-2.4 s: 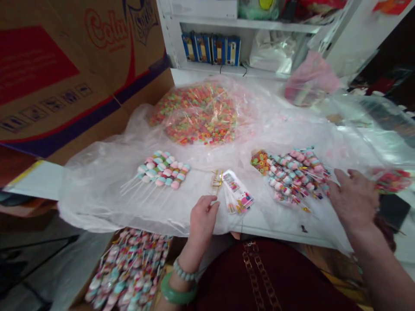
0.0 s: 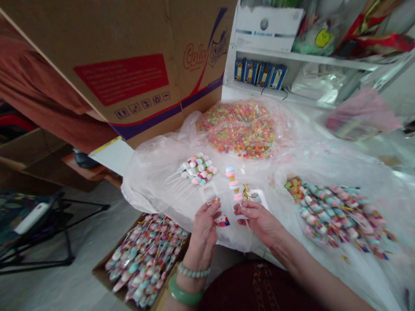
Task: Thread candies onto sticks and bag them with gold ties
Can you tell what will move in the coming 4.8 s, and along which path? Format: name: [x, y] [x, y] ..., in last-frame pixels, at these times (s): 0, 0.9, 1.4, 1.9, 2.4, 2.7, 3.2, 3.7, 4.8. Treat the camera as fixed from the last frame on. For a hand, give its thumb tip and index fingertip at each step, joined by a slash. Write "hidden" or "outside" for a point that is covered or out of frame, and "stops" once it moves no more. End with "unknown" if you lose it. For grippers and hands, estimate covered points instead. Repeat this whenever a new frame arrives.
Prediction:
clear printed candy bag: [215, 207] [247, 199] [242, 201] [217, 190] [222, 190] [231, 192] [231, 194] [229, 191] [233, 195]
marshmallow candy skewer: [234, 186] [242, 184] [240, 188] [247, 200] [242, 203] [242, 202] [242, 205] [236, 202] [237, 204]
left hand: [221, 201]/[218, 201] [251, 196]/[249, 195] [243, 196]/[245, 198] [215, 190]/[218, 190] [220, 189]/[222, 189] [231, 188]/[233, 189] [237, 194]/[236, 194] [232, 192]/[233, 187] [235, 189]/[238, 195]
right hand: [240, 211]/[242, 213] [257, 208]/[256, 211] [254, 209]/[255, 213] [270, 219]/[266, 224] [266, 221]/[260, 227] [263, 221]/[260, 226] [259, 223]/[260, 224] [253, 219]/[254, 225] [254, 221]/[254, 223]

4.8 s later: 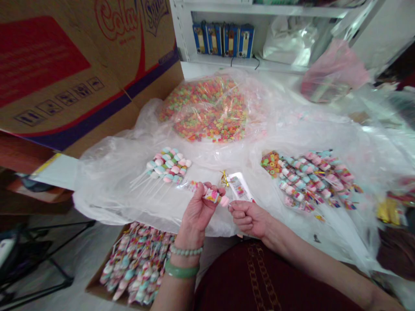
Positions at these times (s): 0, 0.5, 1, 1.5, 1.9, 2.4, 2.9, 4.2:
clear printed candy bag: [202, 190] [207, 185] [205, 187] [211, 178] [211, 187] [210, 186] [219, 184] [248, 169]
marshmallow candy skewer: [213, 195] [215, 190] [216, 193] [220, 186] [217, 191] [209, 186] [219, 184] [248, 169]
left hand: [203, 182]/[209, 187] [202, 180]/[210, 181] [202, 186]/[211, 184] [227, 189]/[235, 193] [211, 180]/[218, 183] [217, 183]/[220, 186] [236, 193]/[236, 197] [285, 194]/[279, 189]
right hand: [230, 210]/[231, 211] [230, 205]/[229, 208] [234, 205]/[231, 208] [233, 200]/[230, 205] [231, 207]/[232, 211] [234, 205]/[233, 211] [237, 201]/[230, 199] [254, 192]/[256, 181]

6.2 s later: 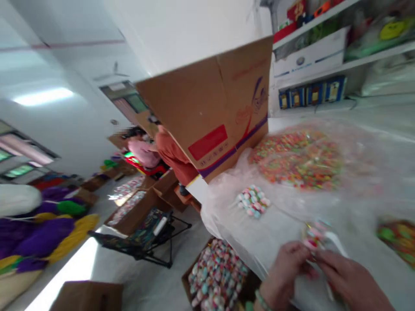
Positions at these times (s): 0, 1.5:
clear printed candy bag: [314, 238] [337, 236]
marshmallow candy skewer: [314, 238] [337, 236]
left hand: [316, 252]/[316, 259] [337, 253]/[336, 260]
right hand: [320, 260]/[311, 264] [337, 257]/[330, 259]

